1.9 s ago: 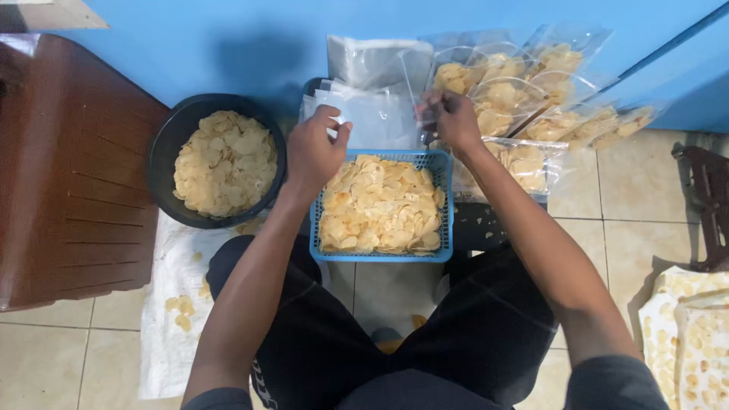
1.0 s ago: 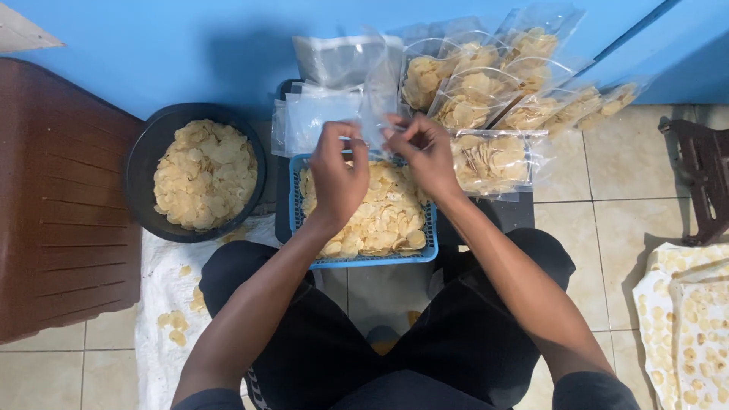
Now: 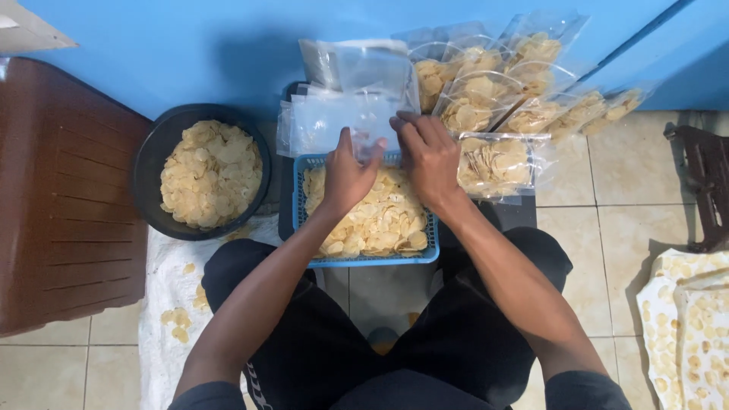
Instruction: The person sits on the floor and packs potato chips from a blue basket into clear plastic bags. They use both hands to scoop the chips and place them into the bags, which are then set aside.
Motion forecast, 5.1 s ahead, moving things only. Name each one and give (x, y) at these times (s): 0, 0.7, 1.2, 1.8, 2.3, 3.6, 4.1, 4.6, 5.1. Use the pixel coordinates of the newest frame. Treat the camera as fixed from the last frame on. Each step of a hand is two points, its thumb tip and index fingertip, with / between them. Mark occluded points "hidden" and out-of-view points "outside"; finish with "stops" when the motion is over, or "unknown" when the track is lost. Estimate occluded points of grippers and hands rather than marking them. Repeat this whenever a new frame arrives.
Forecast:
clear plastic bag: (374, 97) (356, 81) (383, 103) (360, 98) (329, 112) (400, 148) (415, 153) (417, 156) (422, 155)
left hand: (386, 143)/(365, 140) (364, 137)/(363, 122) (409, 160)/(367, 111) (363, 137)/(357, 161) (388, 154)/(387, 146) (437, 221)/(425, 223) (445, 235)/(442, 225) (443, 237)/(440, 228) (436, 233)/(431, 240)
right hand: (395, 123)/(392, 127) (411, 104)/(424, 135) (402, 123)/(408, 125) (383, 138)/(380, 136) (404, 131)/(387, 132) (405, 114)/(372, 106) (396, 112)/(382, 97) (387, 111)/(373, 101) (392, 121)/(386, 97)

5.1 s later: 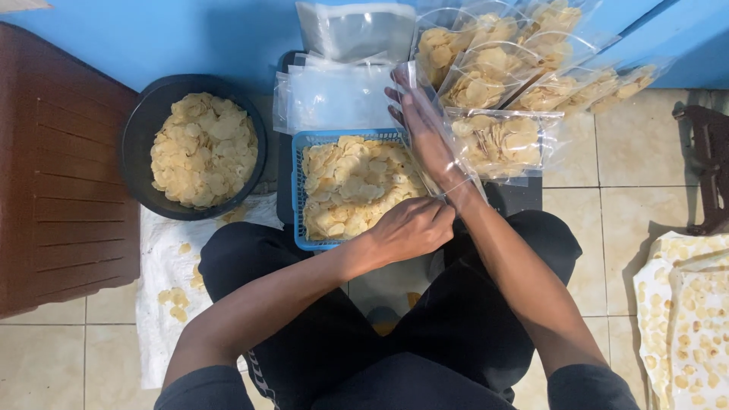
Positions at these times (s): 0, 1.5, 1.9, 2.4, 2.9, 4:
clear plastic bag: (434, 134) (388, 107) (413, 148) (384, 110) (348, 115) (339, 114)
left hand: (445, 217)/(440, 224) (325, 94)/(330, 101) (413, 177)/(429, 111) (381, 148)/(364, 78) (358, 153)/(328, 84) (362, 155)/(323, 73)
right hand: (403, 96)/(396, 70) (420, 115)/(395, 95) (407, 120)/(387, 111) (430, 119)/(430, 124) (357, 223)/(355, 159) (408, 186)/(391, 156)

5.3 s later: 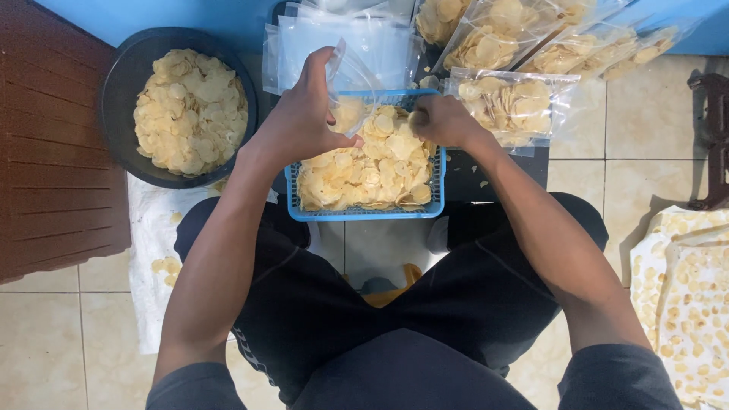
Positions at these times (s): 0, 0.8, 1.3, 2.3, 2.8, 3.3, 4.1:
clear plastic bag: (351, 89) (357, 85) (356, 88) (369, 87) (373, 86) (369, 84) (381, 88)
small bunch of potato chips: hidden hidden (405, 117) (389, 86) hidden hidden hidden
left hand: (360, 145)/(341, 51) (363, 138)/(347, 51) (364, 140)/(346, 53) (382, 150)/(352, 45) (393, 146)/(354, 40) (396, 135)/(348, 31) (404, 145)/(372, 45)
right hand: (422, 121)/(425, 128) (395, 150)/(384, 143) (399, 132)/(407, 134) (399, 87)/(397, 71) (381, 87)/(398, 87) (375, 105)/(371, 102) (374, 118)/(373, 72)

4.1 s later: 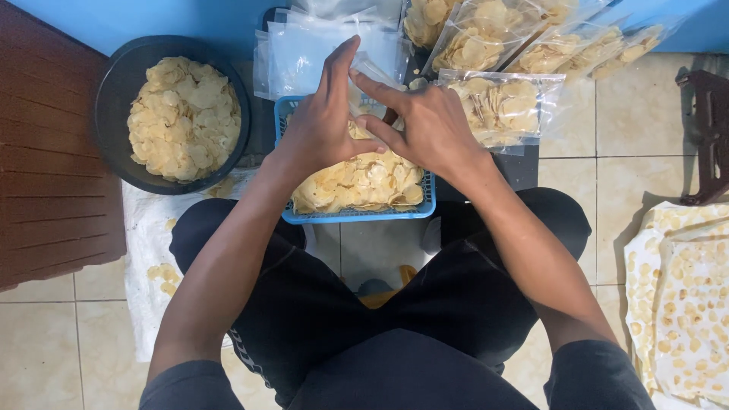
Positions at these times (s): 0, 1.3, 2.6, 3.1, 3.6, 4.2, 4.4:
clear plastic bag: (367, 89) (351, 78) (357, 82) (353, 83) stops
left hand: (393, 145)/(357, 47) (362, 112)/(333, 43) (370, 119)/(337, 36) (369, 129)/(327, 34) stops
right hand: (361, 118)/(358, 73) (361, 114)/(353, 115) (390, 100)/(374, 87) (390, 127)/(385, 112) (385, 129)/(377, 117) (386, 135)/(381, 118) (390, 122)/(399, 128)

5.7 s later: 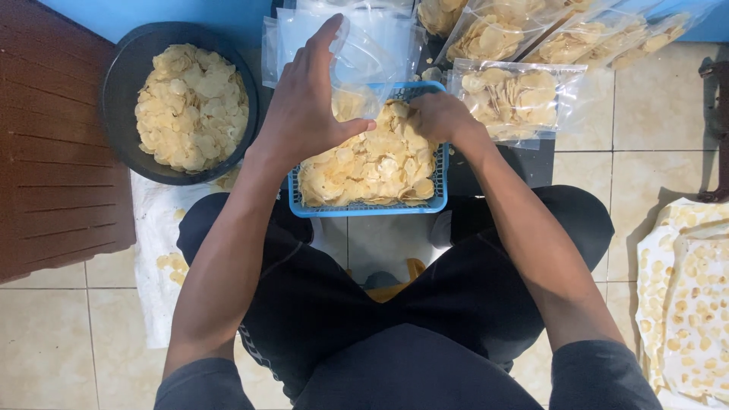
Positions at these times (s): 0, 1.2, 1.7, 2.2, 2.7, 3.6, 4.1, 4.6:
small bunch of potato chips: hidden (427, 56) (404, 51) hidden hidden hidden hidden hidden
small bunch of potato chips: hidden hidden hidden hidden hidden (407, 113) (397, 125) (417, 31)
right hand: (417, 119)/(411, 120) (429, 54)/(430, 50) (403, 51)/(410, 58) (395, 60)/(380, 52) (438, 137)/(434, 134) (422, 114)/(413, 115) (404, 122)/(400, 119) (428, 33)/(421, 11)

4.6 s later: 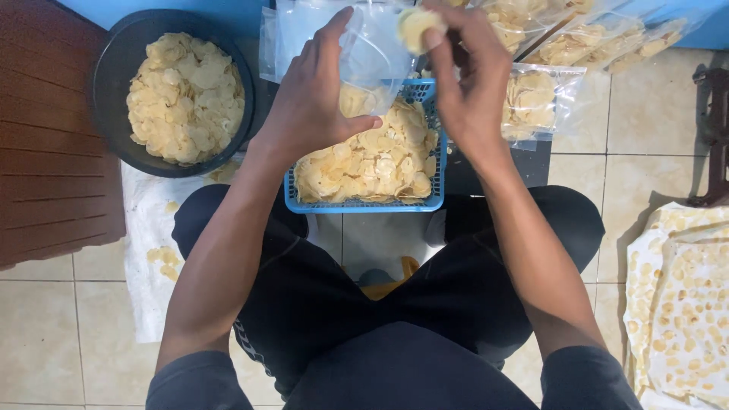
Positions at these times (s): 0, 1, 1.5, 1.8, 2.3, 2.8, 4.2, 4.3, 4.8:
small bunch of potato chips: hidden hidden (400, 113) (406, 109) hidden hidden (443, 16) (436, 31) (410, 83)
left hand: (383, 123)/(348, 15) (379, 119)/(340, 19) (376, 119)/(338, 18) (377, 119)/(339, 19) (377, 118)/(341, 19) (380, 118)/(342, 17) (377, 121)/(335, 16) stops
right hand: (430, 31)/(424, 8) (373, 153)/(391, 137) (407, 113)/(402, 107) (402, 106)/(412, 113) (398, 129)/(382, 117) (377, 140)/(380, 123) (437, 35)/(428, 41) (425, 80)/(420, 81) (394, 106)/(396, 112)

